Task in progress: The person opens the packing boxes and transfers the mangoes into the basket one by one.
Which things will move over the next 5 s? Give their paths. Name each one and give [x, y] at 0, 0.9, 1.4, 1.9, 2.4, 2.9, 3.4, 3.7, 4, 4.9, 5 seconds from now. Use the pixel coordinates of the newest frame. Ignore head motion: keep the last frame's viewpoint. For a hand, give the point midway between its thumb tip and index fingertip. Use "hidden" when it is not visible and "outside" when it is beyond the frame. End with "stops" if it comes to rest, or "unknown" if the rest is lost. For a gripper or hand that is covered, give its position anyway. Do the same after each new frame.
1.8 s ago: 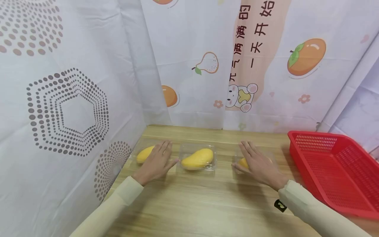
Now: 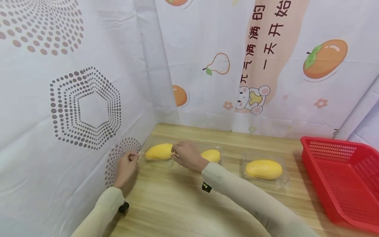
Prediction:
left hand: [134, 156] [137, 160] [138, 159] [137, 161] [138, 163] [136, 164] [136, 163] [138, 161] [139, 161] stops
right hand: [170, 156] [146, 160] [148, 164] [138, 162] [137, 162] [139, 160] [139, 156] [139, 157] [139, 157] [156, 159] [159, 159]

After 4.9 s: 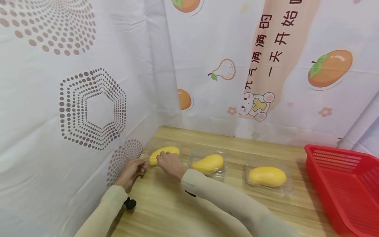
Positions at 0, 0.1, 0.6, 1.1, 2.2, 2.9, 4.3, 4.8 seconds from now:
right hand: [159, 162] [162, 162] [164, 162] [166, 162] [166, 147] [170, 137] [183, 142] [184, 146]

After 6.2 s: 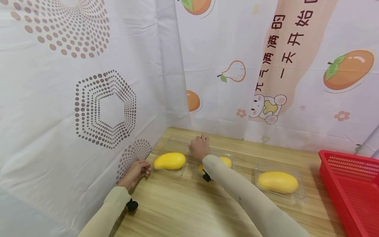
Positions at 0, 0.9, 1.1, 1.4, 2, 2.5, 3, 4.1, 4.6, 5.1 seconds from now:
yellow mango: [170, 161] [169, 161] [169, 161] [169, 161] [168, 160] [168, 157] [170, 153] [181, 149] [189, 149] [194, 149]
right hand: [191, 148] [174, 161] [173, 162] [173, 163] [173, 163] [173, 161] [176, 157] [187, 153] [194, 152] [199, 152]

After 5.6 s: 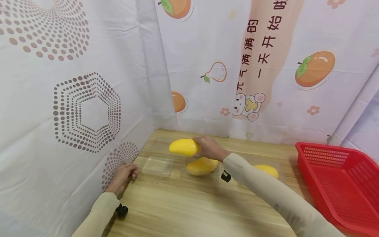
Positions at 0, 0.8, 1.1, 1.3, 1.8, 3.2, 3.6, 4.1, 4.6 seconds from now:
yellow mango: [185, 147] [194, 146] [198, 146] [200, 145] [206, 145] [229, 144] [233, 143] [239, 143] [245, 144]
right hand: [191, 151] [201, 150] [204, 150] [206, 150] [212, 149] [234, 150] [239, 149] [244, 149] [251, 149]

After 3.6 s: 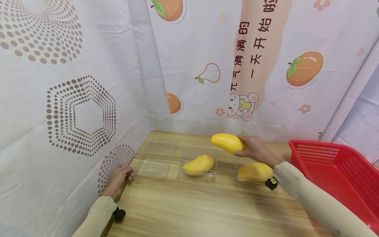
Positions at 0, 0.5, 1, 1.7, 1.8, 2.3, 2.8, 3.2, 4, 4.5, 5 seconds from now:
yellow mango: [228, 143] [234, 143] [240, 143] [250, 142] [252, 142] [259, 143] [269, 145] [278, 146] [299, 149] [315, 153] [325, 158]
right hand: [233, 148] [238, 149] [245, 148] [255, 148] [257, 148] [265, 150] [276, 153] [284, 154] [305, 157] [324, 163] [337, 167]

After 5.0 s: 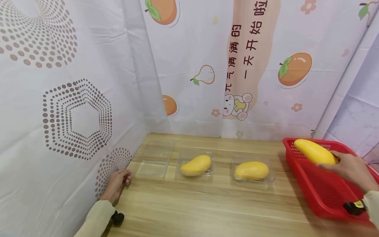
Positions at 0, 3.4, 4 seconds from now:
yellow mango: [316, 153] [331, 177] [331, 177]
right hand: [327, 162] [327, 165] [293, 153]

